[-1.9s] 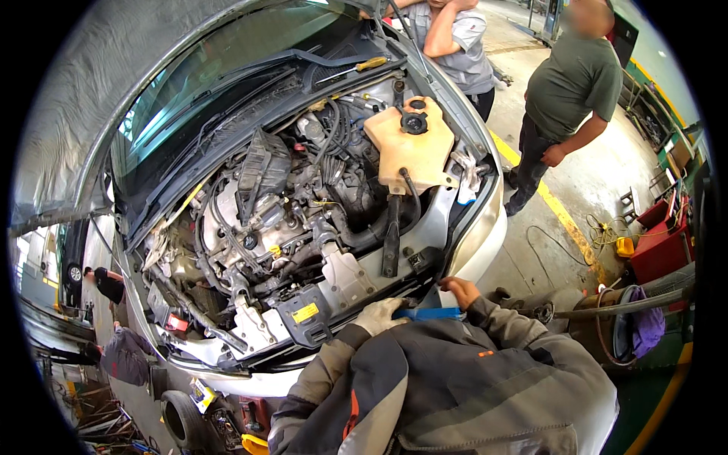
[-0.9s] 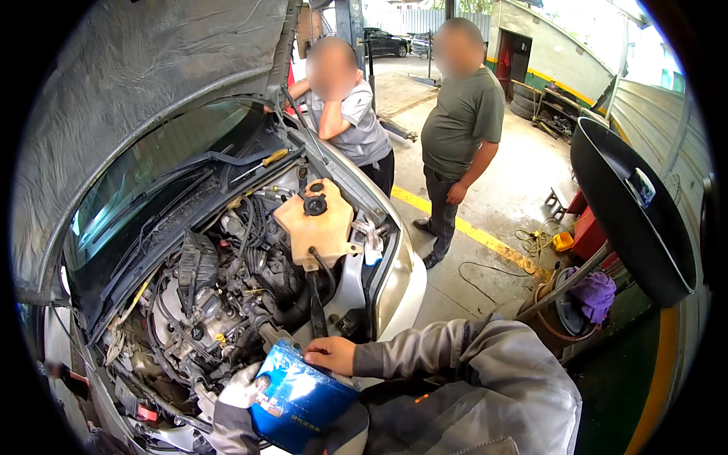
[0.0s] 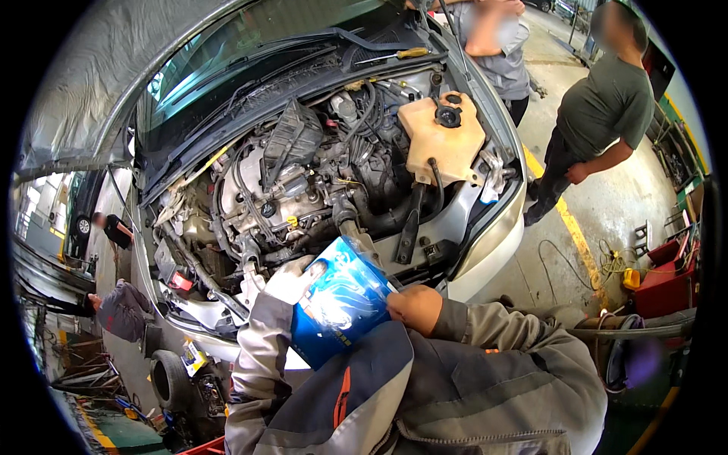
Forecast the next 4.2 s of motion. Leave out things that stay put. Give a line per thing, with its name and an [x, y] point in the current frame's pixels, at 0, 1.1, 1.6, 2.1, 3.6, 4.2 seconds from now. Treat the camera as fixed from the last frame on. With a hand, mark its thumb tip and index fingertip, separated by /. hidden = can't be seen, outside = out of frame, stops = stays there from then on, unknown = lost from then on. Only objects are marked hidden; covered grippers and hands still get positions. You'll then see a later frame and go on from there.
blue cardboard filter box: [339, 303] [352, 293] [356, 295] [355, 292] [350, 294] [289, 373]
left hand: [321, 268]/[315, 269] [349, 259]/[333, 242] [366, 261]/[336, 252] [366, 257]/[335, 252] [348, 260]/[340, 252] [247, 375]/[251, 378]
right hand: [390, 314]/[397, 307] [386, 307]/[373, 266] [383, 299]/[379, 260] [379, 297]/[369, 257] [360, 299]/[352, 284] [463, 192]/[456, 181]

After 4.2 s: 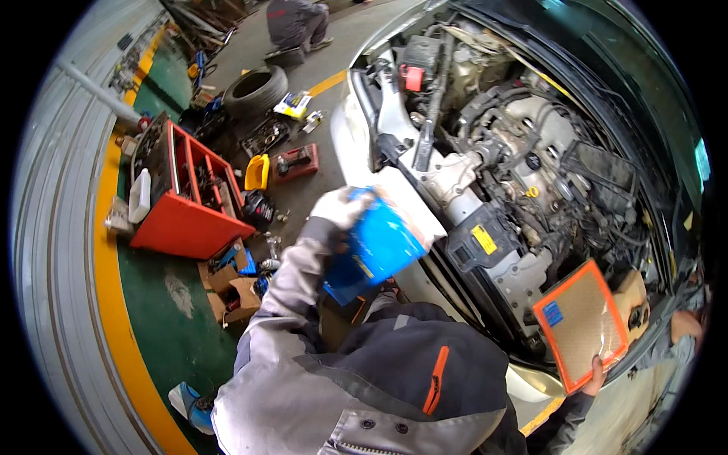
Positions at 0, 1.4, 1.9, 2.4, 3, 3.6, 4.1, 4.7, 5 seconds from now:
blue cardboard filter box: [381, 237] hidden hidden hidden [340, 236] stops
orange-rimmed air filter: [581, 324] [529, 313] [540, 317] [545, 303] [548, 315] [545, 270] [539, 307] [525, 327] [535, 337]
clear plastic bag: [581, 324] [532, 317] [540, 318] [545, 303] [545, 317] [558, 276] [542, 311] [526, 331] [537, 341]
left hand: [371, 199]/[360, 198] [538, 287]/[543, 267] [524, 321]/[542, 303] [532, 301]/[538, 293] [524, 311]/[546, 305] [541, 259]/[553, 248] [534, 315]/[539, 306] [521, 358]/[529, 357] [539, 346]/[550, 335]
right hand: [596, 359]/[598, 346] [555, 333]/[544, 338] [544, 317]/[538, 321] [544, 316]/[551, 304] [541, 335]/[554, 326] [547, 343]/[574, 314] [550, 346]/[559, 330] [524, 342]/[547, 321] [540, 338]/[553, 318]

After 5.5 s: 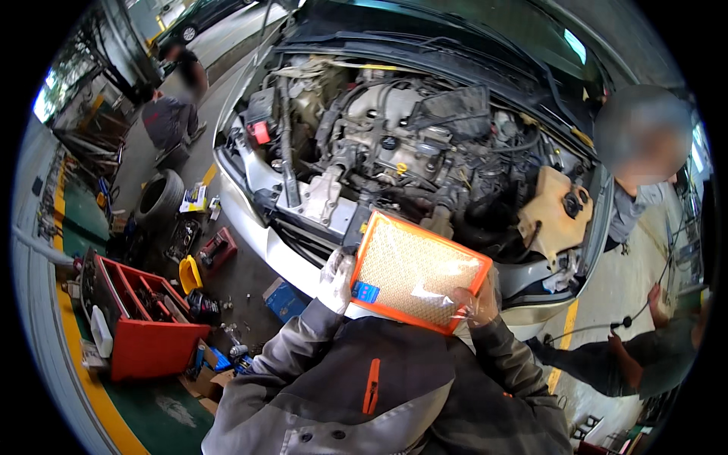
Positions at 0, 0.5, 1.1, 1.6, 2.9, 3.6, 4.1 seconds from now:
orange-rimmed air filter: [419, 273] [350, 252] [335, 255] [304, 246] [276, 251] [365, 233] [286, 259]
clear plastic bag: [419, 273] [350, 253] [337, 257] [310, 249] [286, 254] [195, 256] [227, 295]
left hand: [350, 261]/[352, 250] [275, 255]/[283, 270] [250, 265]/[257, 286] [238, 265]/[247, 280] [225, 244]/[241, 246] [162, 276]/[169, 274] [200, 319]/[206, 322]
right hand: [458, 289]/[465, 261] [395, 266]/[402, 244] [369, 280]/[384, 259] [343, 253]/[352, 229] [319, 252]/[334, 220] [401, 236]/[408, 223] [299, 248]/[305, 234]

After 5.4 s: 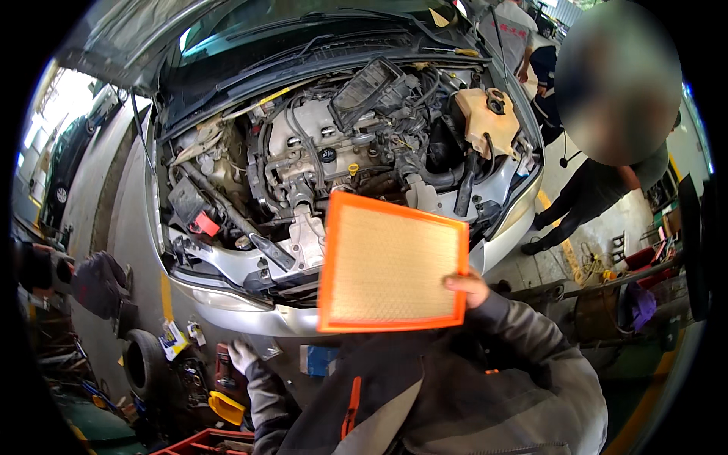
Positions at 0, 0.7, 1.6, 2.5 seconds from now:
orange-rimmed air filter: [394, 265] [522, 340] [518, 313] [487, 335]
left hand: [239, 340]/[238, 338] [326, 231]/[302, 214] [314, 228]/[285, 219] [321, 221]/[290, 213]
right hand: [448, 284]/[434, 262] [547, 308]/[538, 305] [517, 297]/[527, 297] [483, 343]/[491, 345]

